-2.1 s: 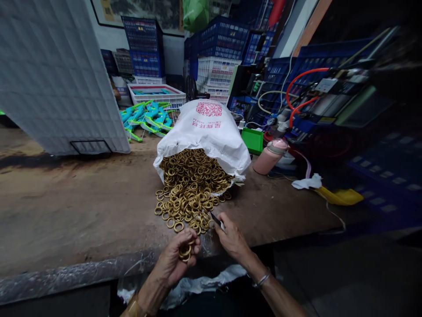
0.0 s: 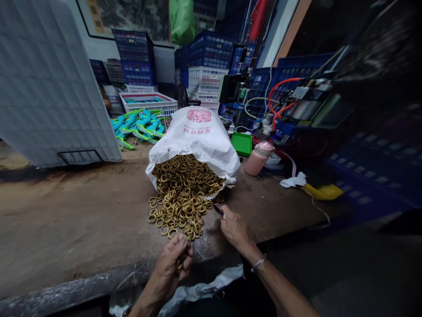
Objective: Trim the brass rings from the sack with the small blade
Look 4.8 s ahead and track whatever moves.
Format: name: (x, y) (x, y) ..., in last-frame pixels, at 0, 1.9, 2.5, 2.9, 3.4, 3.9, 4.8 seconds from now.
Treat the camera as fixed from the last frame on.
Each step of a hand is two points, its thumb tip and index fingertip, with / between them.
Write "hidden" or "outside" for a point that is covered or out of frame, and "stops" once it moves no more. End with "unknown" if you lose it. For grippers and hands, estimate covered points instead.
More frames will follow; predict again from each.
small blade: (219, 211) hidden (200, 227) (191, 236) (199, 221) (197, 231) (194, 231)
handful of brass rings: (181, 260) (177, 236) (175, 237) (174, 240) (173, 252) (170, 255) (171, 249)
brass ring: hidden (189, 230) (189, 231) (183, 237) (184, 233) (183, 235) (183, 237)
left hand: (188, 239)/(189, 248) (190, 228)/(190, 234) (186, 229)/(185, 236) (185, 231)/(182, 240) (179, 228)/(181, 236) (179, 234)/(175, 238) (185, 239)/(186, 245)

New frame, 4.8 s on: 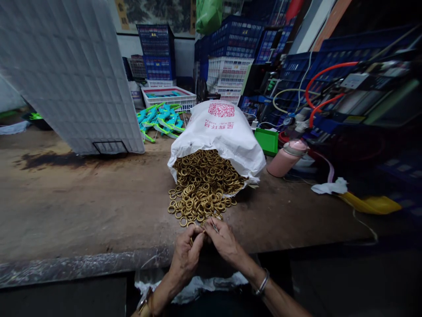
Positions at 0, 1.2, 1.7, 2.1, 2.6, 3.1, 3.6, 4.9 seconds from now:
small blade: (214, 227) (224, 221) (214, 224) (221, 217) (233, 215) (224, 221) (220, 226) (223, 215)
handful of brass rings: (192, 240) (180, 293) (178, 289) hidden hidden hidden hidden hidden
brass ring: (204, 231) (192, 277) hidden hidden hidden hidden hidden hidden
brass ring: hidden hidden hidden hidden (220, 218) (209, 236) (209, 233) (207, 243)
left hand: (206, 234)/(207, 239) (193, 269)/(191, 277) (185, 266)/(180, 270) unknown
right hand: (205, 222)/(208, 234) (227, 228)/(220, 224) (218, 227)/(215, 218) (226, 222)/(220, 216) (219, 217)/(220, 223) (210, 227)/(215, 236) (209, 224)/(212, 235) (225, 218)/(224, 214)

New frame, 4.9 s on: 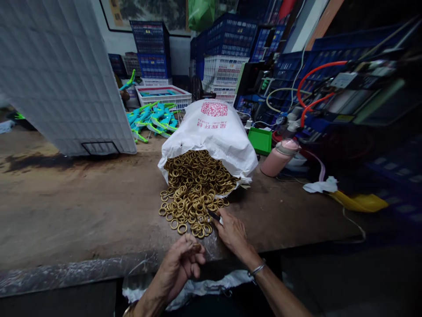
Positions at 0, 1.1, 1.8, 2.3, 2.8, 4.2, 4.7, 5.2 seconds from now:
small blade: (215, 217) (210, 222) (211, 223) (213, 226) (202, 239) (221, 219) (217, 215) (212, 223)
left hand: (194, 242)/(197, 243) (195, 238)/(201, 236) (195, 237)/(198, 248) (196, 236)/(196, 246) (197, 237)/(195, 246) (196, 246)/(200, 253) (190, 242)/(192, 249) (196, 245)/(202, 243)
right hand: (217, 220)/(216, 215) (201, 226)/(203, 235) (199, 225)/(199, 239) (203, 226)/(203, 237) (214, 249)/(203, 238) (222, 224)/(220, 222) (218, 219)/(217, 217) (199, 234)/(201, 239)

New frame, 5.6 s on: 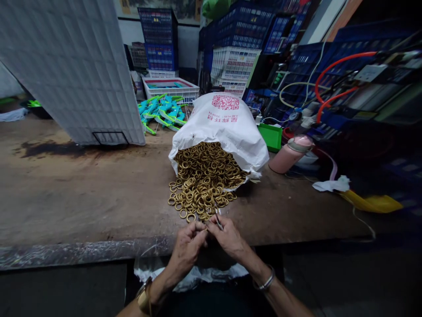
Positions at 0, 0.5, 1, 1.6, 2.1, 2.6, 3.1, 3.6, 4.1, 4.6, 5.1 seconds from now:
small blade: (219, 222) (225, 223) (216, 231) (219, 206) (222, 207) (220, 223) (222, 219) (224, 222) (210, 228) (223, 216) (217, 214)
handful of brass rings: hidden hidden hidden (201, 253) (198, 242) hidden hidden hidden hidden (194, 240) (193, 238)
brass ring: (206, 227) (216, 225) (214, 229) (209, 233) hidden hidden hidden hidden hidden hidden hidden
left hand: (209, 231)/(208, 237) (216, 228)/(214, 236) (218, 230)/(215, 240) (210, 231)/(212, 235) (206, 223)/(205, 228) (208, 223)/(207, 230) (212, 224)/(209, 236) (206, 223)/(204, 229) (208, 224)/(204, 233) (200, 219)/(201, 228) (198, 223)/(200, 225)
right hand: (207, 222)/(210, 230) (219, 225)/(217, 231) (229, 240)/(217, 231) (221, 209)/(220, 207) (223, 211)/(220, 209) (211, 219)/(212, 228) (212, 218)/(213, 227) (215, 220)/(211, 225) (220, 239)/(208, 231) (222, 217)/(221, 218) (220, 217)/(217, 214)

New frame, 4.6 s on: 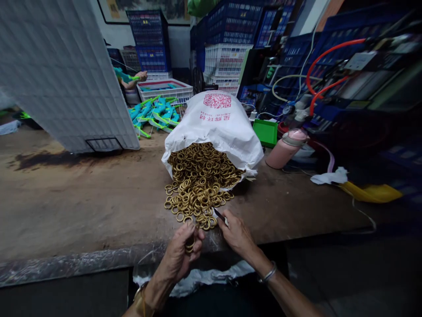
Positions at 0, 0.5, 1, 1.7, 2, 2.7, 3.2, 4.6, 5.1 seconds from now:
small blade: (221, 217) (214, 215) (209, 225) (213, 216) (213, 218) (214, 222) (206, 231) (224, 208) (218, 212)
handful of brass rings: (189, 245) (189, 242) (188, 239) (186, 235) (187, 236) hidden hidden (188, 234) (188, 235)
brass ring: hidden hidden hidden hidden hidden hidden hidden (212, 216) (202, 225)
left hand: (195, 222)/(196, 231) (193, 226)/(196, 228) (202, 224)/(203, 232) (200, 224)/(200, 234) (201, 226)/(201, 230) (198, 227)/(198, 236) (199, 226)/(196, 235) (202, 226)/(201, 224) (202, 227)/(204, 231)
right hand: (220, 218)/(219, 218) (218, 218)/(215, 215) (211, 227)/(208, 227) (202, 218)/(202, 231) unknown

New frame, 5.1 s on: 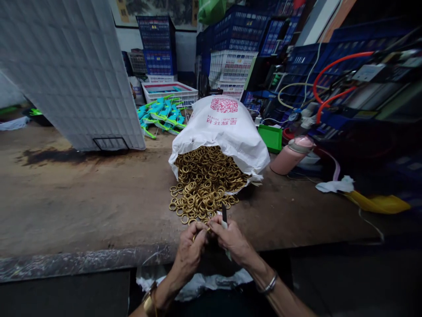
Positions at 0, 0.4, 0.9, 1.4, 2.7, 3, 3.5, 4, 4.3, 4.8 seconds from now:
small blade: (224, 216) (220, 221) (209, 233) (222, 220) (223, 223) (223, 227) (222, 219) (220, 224) (219, 226) (209, 234)
handful of brass rings: (194, 238) (194, 239) (193, 245) (193, 251) hidden (195, 234) (195, 235) (193, 237) stops
brass ring: (208, 229) (206, 229) (202, 231) (209, 238) hidden hidden hidden hidden hidden hidden
brass ring: hidden hidden hidden hidden (212, 226) (211, 231) (208, 228) (208, 230) (207, 232) (202, 233)
left hand: (209, 230)/(210, 235) (207, 229)/(206, 239) (204, 227)/(202, 234) (205, 238)/(204, 245) (209, 225)/(208, 229) (212, 227)/(209, 235) (208, 225)/(209, 230) (207, 228)/(206, 237) (208, 230)/(208, 242) (205, 228)/(202, 237)
right hand: (210, 221)/(212, 229) (206, 224)/(209, 229) (217, 239)/(208, 235) (229, 228)/(220, 222) (220, 224)/(218, 225) (214, 225)/(214, 228) (211, 220)/(211, 230) (210, 220)/(213, 230) (209, 222)/(211, 231) (218, 241)/(208, 235)

